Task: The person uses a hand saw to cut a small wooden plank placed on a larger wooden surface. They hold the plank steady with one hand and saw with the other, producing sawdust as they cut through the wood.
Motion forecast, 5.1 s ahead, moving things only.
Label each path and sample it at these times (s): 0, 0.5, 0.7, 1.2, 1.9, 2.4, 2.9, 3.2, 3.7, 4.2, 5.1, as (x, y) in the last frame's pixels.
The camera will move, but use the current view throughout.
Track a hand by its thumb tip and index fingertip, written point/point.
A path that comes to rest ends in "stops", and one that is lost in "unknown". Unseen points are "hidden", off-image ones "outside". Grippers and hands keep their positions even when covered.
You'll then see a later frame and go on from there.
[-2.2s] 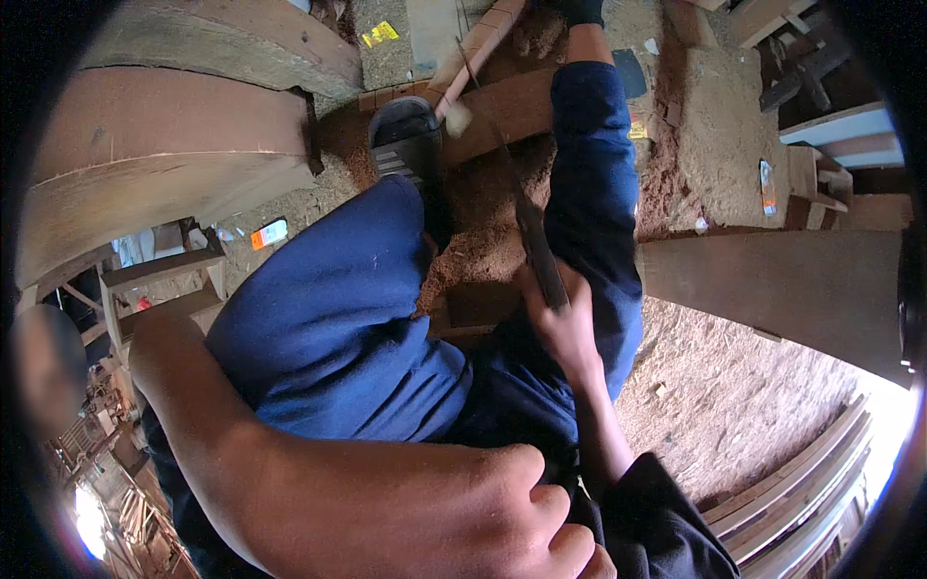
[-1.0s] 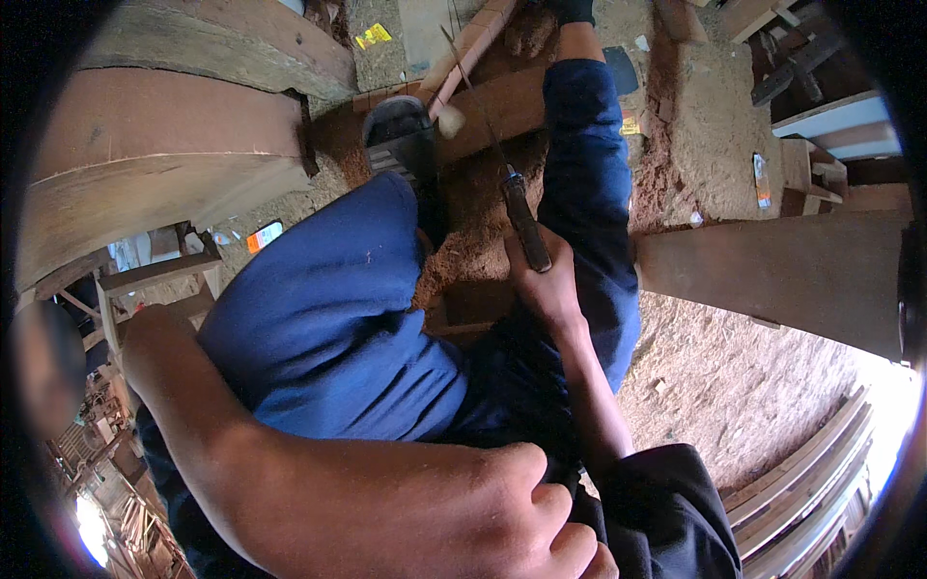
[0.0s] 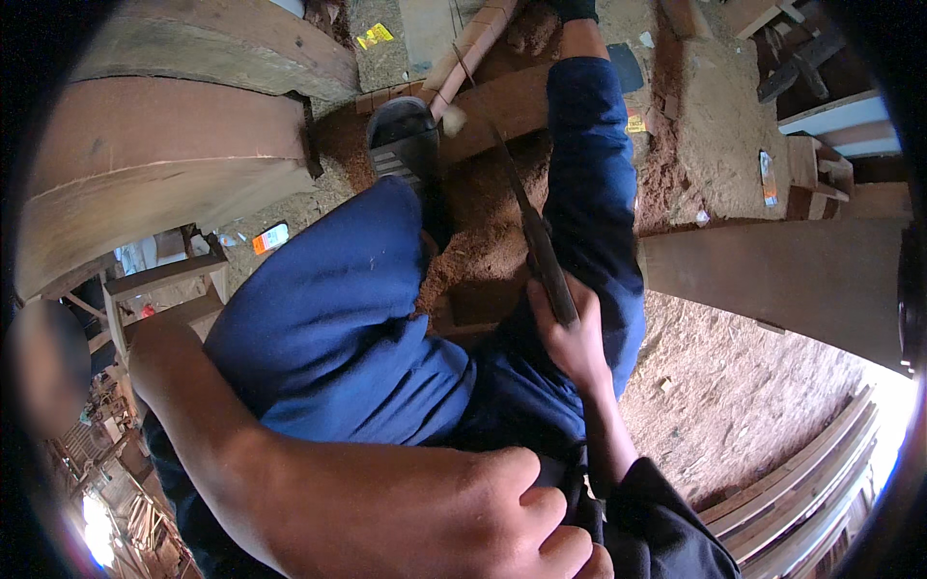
hand saw with dark handle: (526, 207) (537, 237) (514, 172) (504, 171) (527, 223) (518, 200) (521, 174) (518, 225) (519, 202) (515, 182) (521, 178)
left hand: (552, 552)/(546, 547) (549, 554)/(537, 542) (565, 557)/(554, 545) (552, 554)/(556, 547) (550, 550)/(547, 543) (567, 554)/(553, 543) (579, 552)/(571, 540) (556, 562)/(545, 547) (564, 554)/(552, 541) (585, 558)/(570, 540) (541, 563)/(546, 548)
right hand: (534, 290)/(535, 292) (537, 302)/(536, 298) (519, 246)/(517, 245) (511, 250)/(518, 257) (534, 299)/(536, 305) (527, 275)/(529, 282) (527, 254)/(530, 261) (525, 299)/(532, 304) (524, 274)/(530, 278) (522, 258)/(526, 266) (527, 251)/(531, 261)

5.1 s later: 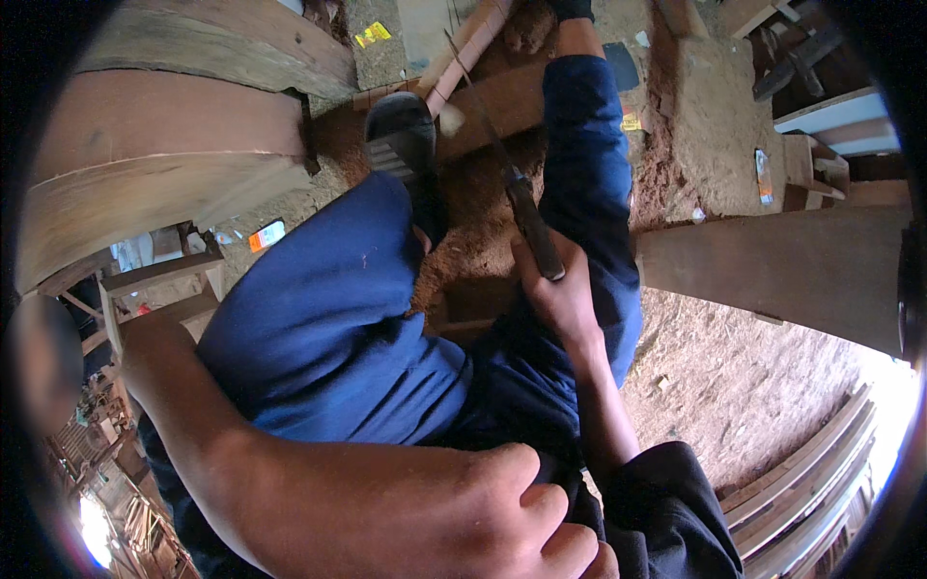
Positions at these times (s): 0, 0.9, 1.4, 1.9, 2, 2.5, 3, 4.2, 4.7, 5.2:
hand saw with dark handle: (514, 174) (512, 163) (513, 178) (504, 190) (500, 186) (511, 196) (523, 206) (517, 189) (527, 211) (527, 224)
left hand: (541, 555)/(547, 537) (444, 85)/(418, 81) (430, 95)/(419, 85) (419, 106)/(417, 105) (418, 105)/(417, 105) (427, 92)/(411, 89) (417, 76)/(419, 70) (456, 163)/(455, 162) (456, 167)/(450, 163) (464, 164)/(454, 164)
right hand: (520, 246)/(524, 256) (519, 235)/(523, 246) (521, 249)/(528, 264) (509, 261)/(520, 273) (509, 257)/(520, 270) (521, 271)/(526, 279) (533, 277)/(528, 271) (524, 272)/(526, 267) (537, 290)/(537, 280) (537, 296)/(537, 296)

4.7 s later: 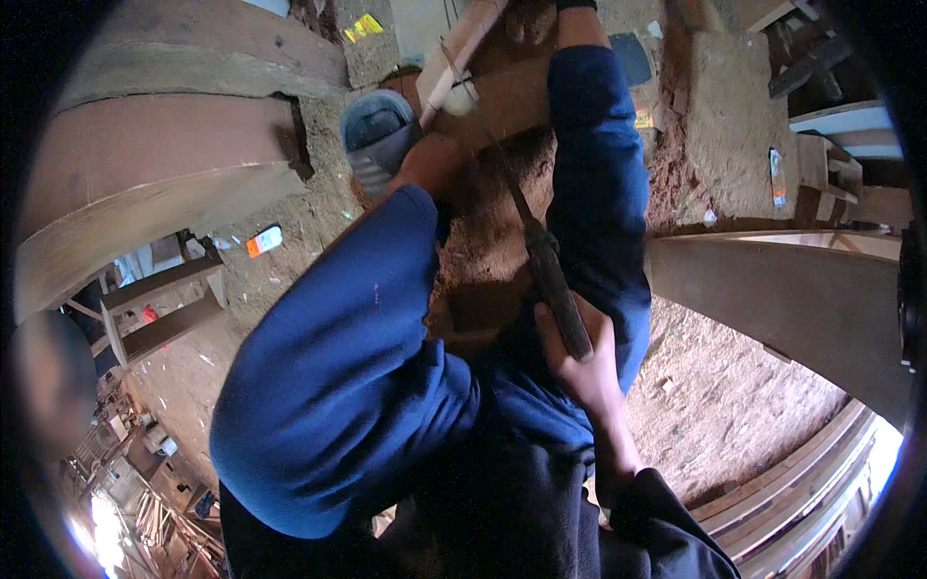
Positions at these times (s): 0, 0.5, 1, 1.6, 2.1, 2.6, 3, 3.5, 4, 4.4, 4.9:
hand saw with dark handle: (532, 227) (532, 240) (517, 207) (519, 221) (541, 249) (533, 250) (531, 250) (522, 221) (514, 195) (523, 213) (511, 187)
right hand: (540, 314)/(541, 301) (541, 318)/(541, 316) (527, 289)/(529, 291) (527, 301)/(530, 304) (546, 337)/(548, 331) (541, 329)/(544, 337) (537, 337)/(537, 338) (534, 304)/(534, 299) (518, 275)/(518, 272) (528, 296)/(530, 291) (523, 269)/(528, 280)

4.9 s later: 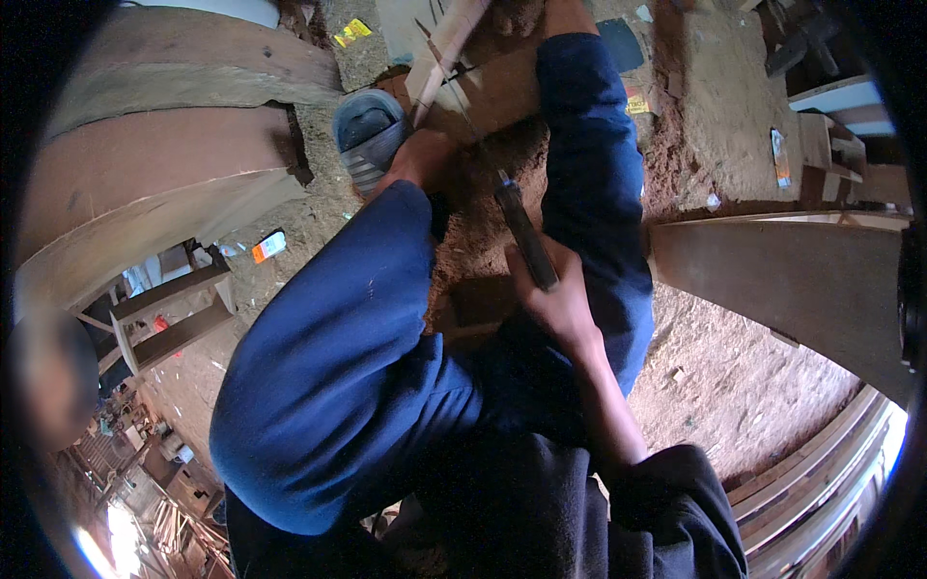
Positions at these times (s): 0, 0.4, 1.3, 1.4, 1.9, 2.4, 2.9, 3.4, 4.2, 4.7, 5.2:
hand saw with dark handle: (503, 179) (506, 181) (506, 191) (506, 187) (518, 221) (521, 245) (529, 242) (518, 219) (533, 242) (509, 210) (507, 193)
left hand: (448, 156)/(448, 156) (456, 157)/(456, 158) (449, 159)/(450, 157) (447, 159)/(445, 159) (436, 141)/(432, 145) (448, 149)/(447, 157) (436, 146)/(433, 145) (454, 160)/(452, 157) (442, 152)/(444, 155) (450, 159)/(446, 162) (449, 149)/(438, 156)
right hand: (518, 261)/(525, 272) (517, 267)/(522, 269) (514, 279)/(518, 281) (510, 261)/(511, 261) (527, 301)/(531, 305) (527, 322)/(533, 330) (536, 328)/(538, 321) (534, 302)/(534, 295) (541, 317)/(544, 311) (522, 293)/(525, 294) (518, 270)/(525, 280)

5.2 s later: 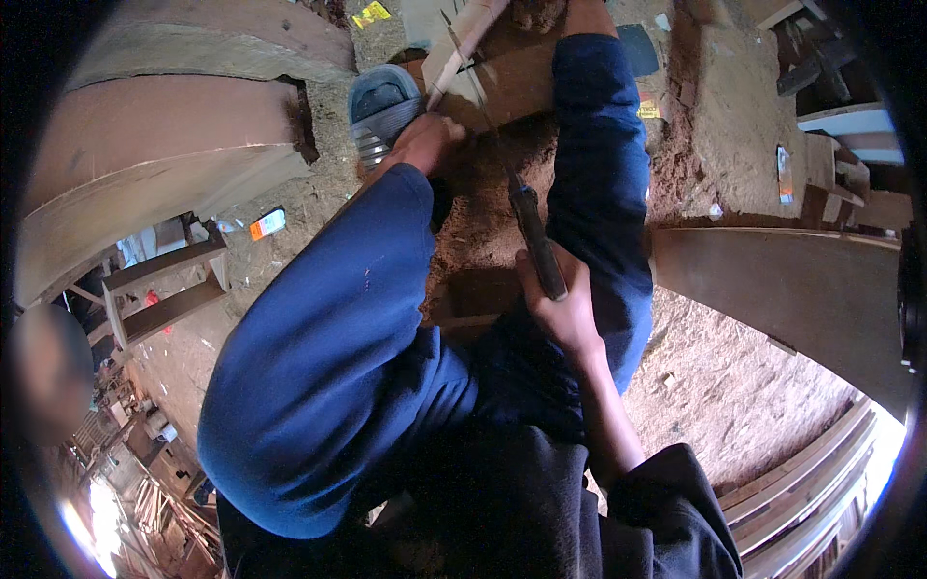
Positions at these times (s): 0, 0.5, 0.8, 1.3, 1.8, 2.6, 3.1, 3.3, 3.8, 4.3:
hand saw with dark handle: (516, 182) (509, 181) (524, 208) (516, 175) (513, 177) (512, 179) (508, 177) (537, 236) (537, 208) (526, 167)
left hand: (458, 137)/(446, 143) (450, 140)/(446, 147) (454, 147)/(446, 150) (448, 141)/(444, 143) (451, 142)/(450, 145) (448, 142)/(445, 146) (456, 146)/(449, 147) (457, 150)/(453, 149) (454, 158)/(456, 152) (459, 160)/(459, 149)
right hand: (522, 261)/(529, 271) (517, 261)/(521, 271) (534, 288)/(537, 291) (528, 255)/(532, 266) (518, 253)/(520, 259) (523, 260)/(525, 267) (515, 261)/(515, 263) (538, 312)/(537, 302) (553, 291)/(554, 286) (544, 243)/(544, 243)

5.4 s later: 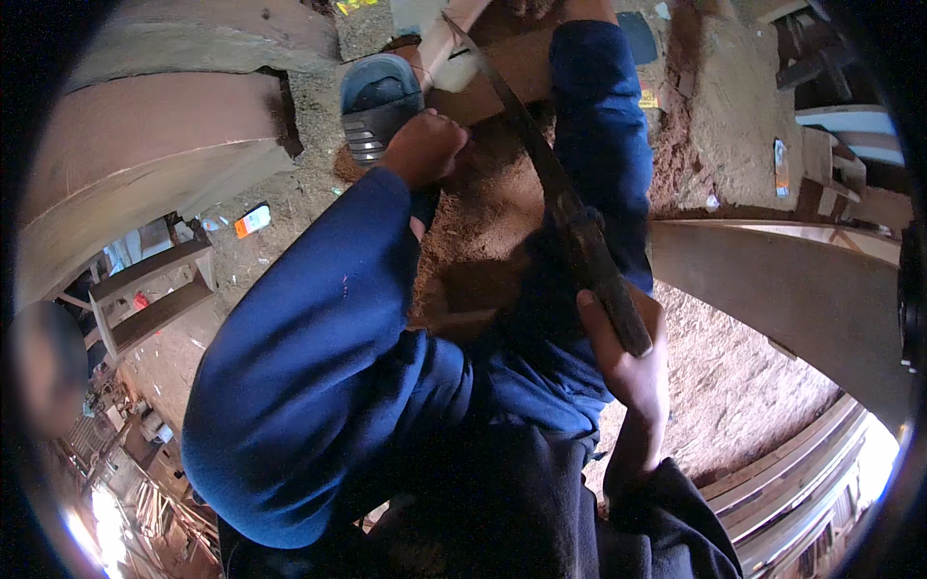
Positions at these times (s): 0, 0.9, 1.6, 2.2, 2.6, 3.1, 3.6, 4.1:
hand saw with dark handle: (566, 206) (539, 191) (522, 179) (521, 188) (521, 196) (534, 221) (538, 201) (585, 121)
left hand: (448, 154)/(448, 147) (446, 154)/(447, 145) (444, 135)/(444, 140) (430, 77)/(427, 62) (423, 65)/(415, 60) (418, 68)/(412, 67) (422, 65)/(420, 66) (433, 77)/(421, 69)
right hand: (584, 298)/(583, 278) (553, 282)/(554, 274) (527, 258)/(529, 264) (525, 274)/(529, 281) (524, 277)/(526, 278) (536, 299)/(536, 303) (549, 287)/(549, 280) (653, 170)/(647, 182)

